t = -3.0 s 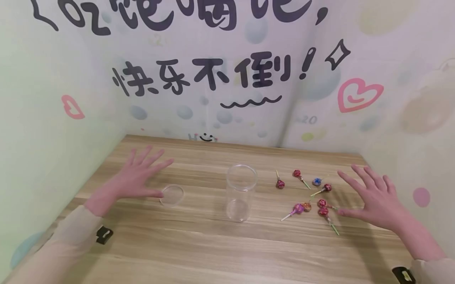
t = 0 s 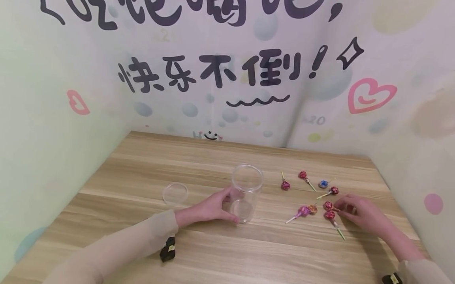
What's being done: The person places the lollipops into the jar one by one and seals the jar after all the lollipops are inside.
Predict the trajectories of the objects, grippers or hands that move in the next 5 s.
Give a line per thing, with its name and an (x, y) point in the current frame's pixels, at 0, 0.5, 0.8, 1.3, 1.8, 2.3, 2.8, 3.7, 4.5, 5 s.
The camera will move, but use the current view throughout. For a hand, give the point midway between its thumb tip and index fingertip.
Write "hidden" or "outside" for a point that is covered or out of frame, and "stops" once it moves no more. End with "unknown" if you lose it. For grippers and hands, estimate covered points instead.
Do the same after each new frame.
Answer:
orange-red wrapped lollipop: (329, 206) (330, 202) (331, 192) (306, 170) (274, 164) (250, 169) (243, 176) (241, 184) (239, 186) (240, 205)
right hand: (335, 210) (337, 205) (339, 194) (314, 173) (283, 163) (260, 168) (252, 171) (246, 179) (244, 178) (252, 167)

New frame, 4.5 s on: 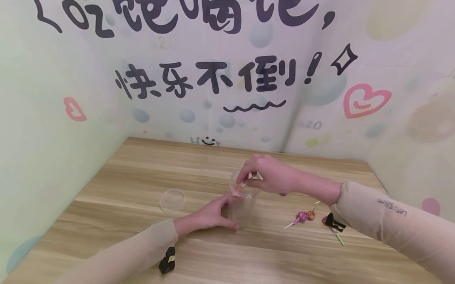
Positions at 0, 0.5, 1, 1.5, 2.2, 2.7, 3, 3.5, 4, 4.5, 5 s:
orange-red wrapped lollipop: (237, 192) (238, 211) stops
pink-red wrapped lollipop: (326, 222) (326, 222) (326, 222) (326, 222) (326, 222) (326, 222) (326, 222) (328, 221) (327, 221) (330, 192) (303, 161)
right hand: (241, 184) (249, 173) (280, 166) (317, 177) (337, 205) (334, 219) (331, 227) (332, 227) (333, 227) (335, 195) (310, 165)

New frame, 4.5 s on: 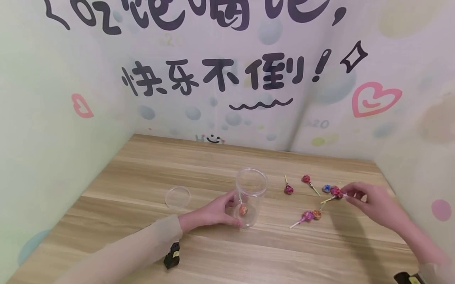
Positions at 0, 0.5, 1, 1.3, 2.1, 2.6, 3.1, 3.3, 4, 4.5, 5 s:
pink-red wrapped lollipop: (338, 192) (311, 160) (275, 163) (260, 166) (247, 185) (245, 190) (243, 220) stops
right hand: (341, 195) (317, 165) (284, 164) (269, 167) (253, 181) (251, 185) (247, 181) (247, 181) (263, 168) (297, 161) (315, 174)

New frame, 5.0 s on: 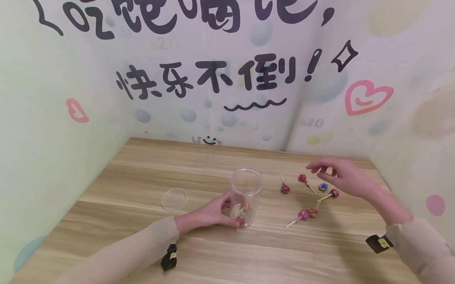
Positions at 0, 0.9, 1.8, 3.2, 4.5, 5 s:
dark red wrapped lollipop: (334, 193) (334, 194) (329, 193) (314, 198) (295, 163) (266, 160)
right hand: (310, 173) (333, 195) (328, 193) (317, 200) (301, 165) (273, 161)

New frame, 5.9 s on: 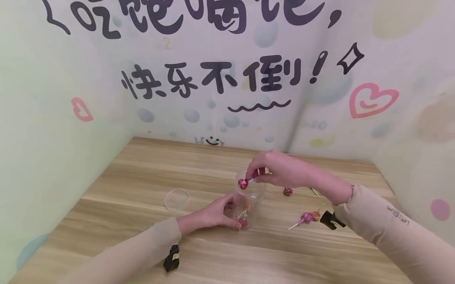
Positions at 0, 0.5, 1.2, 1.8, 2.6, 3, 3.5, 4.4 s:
dark red wrapped lollipop: (244, 184) (243, 190) (241, 191) (237, 215) stops
right hand: (250, 182) (248, 186) (246, 186) (243, 184) (281, 173) (290, 191) (302, 207) (323, 210)

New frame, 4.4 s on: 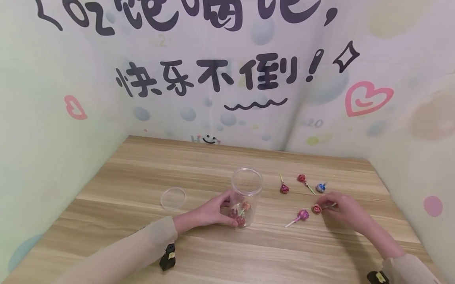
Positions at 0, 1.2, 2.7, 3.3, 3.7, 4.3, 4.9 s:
orange-yellow wrapped lollipop: (317, 208) (316, 202) (268, 155) (245, 174) (239, 181) stops
right hand: (319, 207) (320, 204) (275, 157) (254, 174) (249, 180) stops

